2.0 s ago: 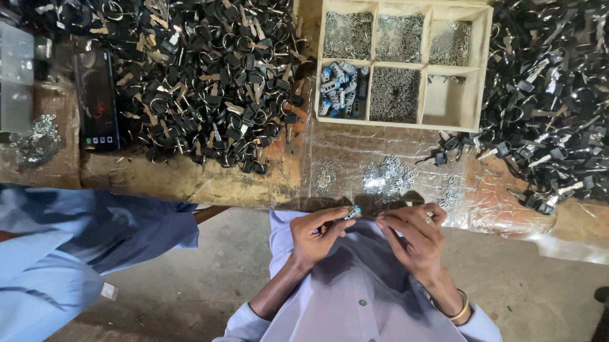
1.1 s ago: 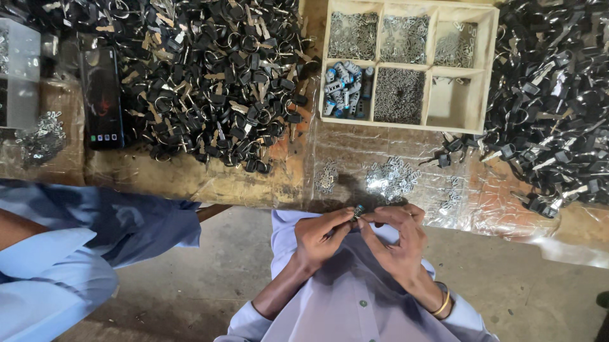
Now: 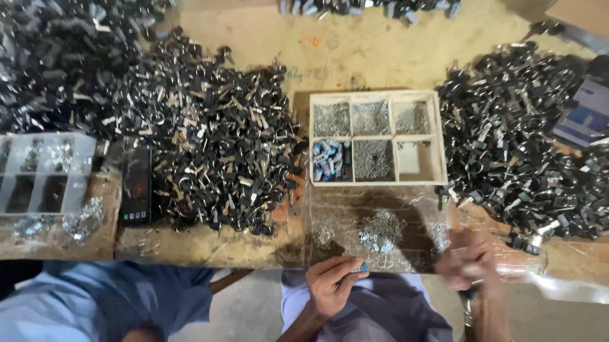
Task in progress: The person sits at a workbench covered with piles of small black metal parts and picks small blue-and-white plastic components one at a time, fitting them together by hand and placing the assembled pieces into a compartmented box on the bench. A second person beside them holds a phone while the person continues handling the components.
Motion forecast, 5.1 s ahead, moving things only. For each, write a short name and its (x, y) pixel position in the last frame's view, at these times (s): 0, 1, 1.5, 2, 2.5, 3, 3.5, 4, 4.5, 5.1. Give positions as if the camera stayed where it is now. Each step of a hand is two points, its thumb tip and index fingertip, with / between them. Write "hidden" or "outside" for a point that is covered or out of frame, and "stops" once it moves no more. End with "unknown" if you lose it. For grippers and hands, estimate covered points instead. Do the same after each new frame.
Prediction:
blue-tipped lock cylinder: (361, 268) (360, 270) (379, 299) hidden hidden hidden hidden hidden hidden hidden
black-headed keys on a ring: (466, 276) (397, 265) (411, 287) hidden hidden hidden hidden hidden hidden hidden
black-headed keys on a ring: hidden hidden hidden hidden hidden (494, 208) (424, 201) (414, 196) (422, 188) (417, 188)
left hand: (356, 269)/(358, 260) (358, 270)/(357, 260) (373, 286)/(363, 274) (369, 293)/(364, 275) (326, 180)/(321, 166) (345, 159)/(339, 153) (360, 161)/(360, 152) (361, 165)/(365, 156) stops
right hand: (439, 245)/(439, 234) (387, 274)/(385, 264) (397, 305)/(397, 299) (489, 188)/(490, 174) (476, 210)/(482, 195) (495, 205)/(499, 196) (427, 211)/(425, 200) (424, 214)/(417, 199) (439, 213)/(421, 195) (414, 205)/(420, 197)

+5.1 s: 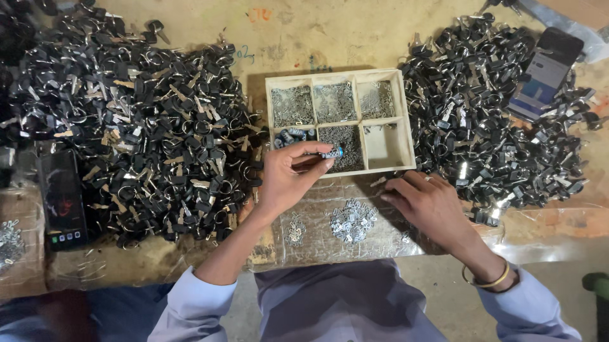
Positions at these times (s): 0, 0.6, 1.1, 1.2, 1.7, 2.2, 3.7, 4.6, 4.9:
left hand: (328, 164)/(331, 147) (324, 157)/(322, 142) (323, 156)/(322, 140) (323, 157)/(322, 140) (324, 159)/(322, 143) (325, 160)/(320, 146) stops
right hand: (387, 197)/(393, 188) (343, 153)/(346, 143) (342, 141)/(338, 131) (341, 146)/(335, 136) (342, 148)/(344, 140) (337, 148)/(329, 145) (331, 154)/(321, 149) (337, 151)/(334, 146) (334, 149)/(330, 145)

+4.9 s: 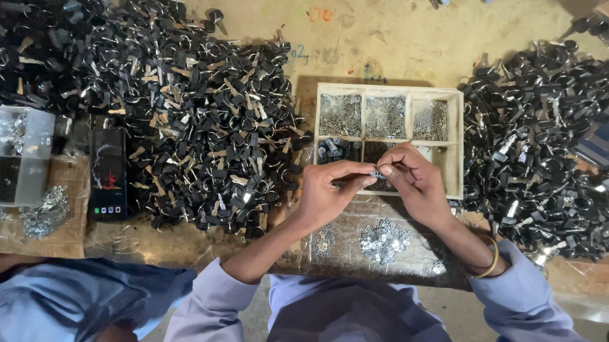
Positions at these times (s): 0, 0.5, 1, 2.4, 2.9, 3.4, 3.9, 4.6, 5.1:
blue-tipped lock cylinder: (378, 174) (375, 175) (378, 170) (376, 168) (376, 215) (362, 289) (359, 284) stops
left hand: (370, 180)/(372, 168) (368, 179)/(369, 167) (366, 176)/(372, 165) (368, 174)/(369, 164) (360, 221)/(362, 211) (357, 296)/(354, 278) (354, 291)/(352, 278) (354, 286)/(350, 274) (350, 288)/(350, 282)
right hand: (383, 170)/(380, 165) (381, 171)/(377, 165) (392, 167)/(393, 160) (448, 168)/(442, 152) (434, 233)/(442, 226) (429, 279)/(446, 256) (425, 288)/(445, 261) (380, 292)/(375, 279) (366, 295)/(365, 283)

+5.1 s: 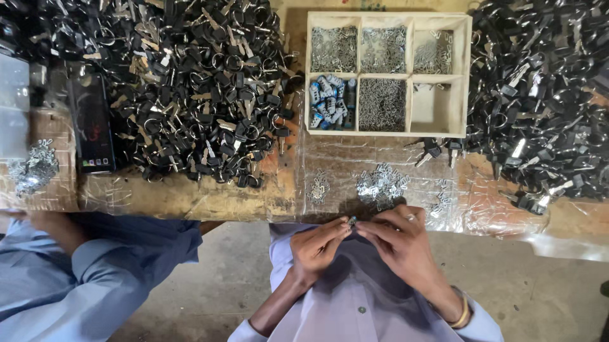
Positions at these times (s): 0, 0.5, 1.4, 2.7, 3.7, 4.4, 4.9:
blue-tipped lock cylinder: (351, 223) (346, 222) (352, 222) (352, 218) (306, 223) (355, 222) (364, 224)
left hand: (344, 231)/(344, 223) (341, 232)/(337, 221) (349, 231)/(344, 220) (348, 229)/(344, 218) (305, 231)/(299, 224) (352, 232)/(350, 222) (354, 232)/(352, 223)
right hand: (361, 236)/(359, 224) (372, 238)/(378, 223) (364, 227)/(367, 216) (391, 240)/(393, 232) (331, 234)/(325, 213) (372, 229)/(376, 225) (414, 211)/(416, 198)

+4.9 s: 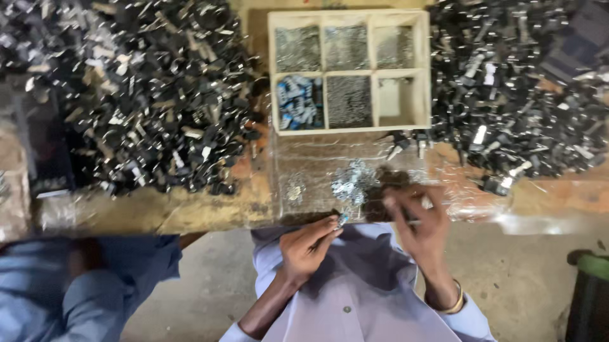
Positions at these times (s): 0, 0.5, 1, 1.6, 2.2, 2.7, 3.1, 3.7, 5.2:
blue-tipped lock cylinder: (341, 220) (336, 219) (335, 218) (334, 218) (330, 219) (327, 216) (327, 217) (338, 231) hidden
left hand: (332, 230)/(329, 221) (332, 229)/(329, 217) (331, 228)/(327, 217) (327, 229)/(325, 217) (326, 230)/(322, 218) (325, 228)/(319, 217) (323, 227)/(319, 216) (331, 238)/(331, 232) outside
right hand: (388, 204)/(389, 191) (393, 209)/(412, 182) (385, 237)/(387, 229) (341, 227)/(345, 215) (381, 224)/(381, 213) (386, 228)/(386, 216) (354, 231)/(352, 223) (342, 245)/(348, 227) (370, 210)/(365, 210)

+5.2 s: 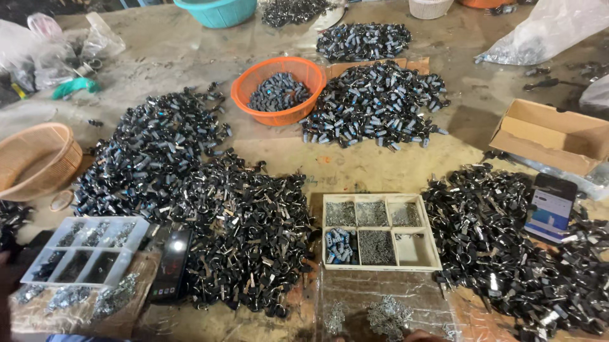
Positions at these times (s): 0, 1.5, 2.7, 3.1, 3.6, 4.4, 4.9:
black-headed keys on a ring: hidden (464, 268) (423, 273) hidden hidden hidden hidden
blue-tipped lock cylinder: hidden hidden (350, 246) (363, 243) (360, 235) (361, 240) (359, 241)
right hand: (398, 330)/(394, 331) (466, 275)/(462, 261) (425, 281)/(432, 273) (388, 252)/(389, 245) (376, 238)/(379, 233) (372, 239)/(365, 236) (368, 241)/(362, 235)

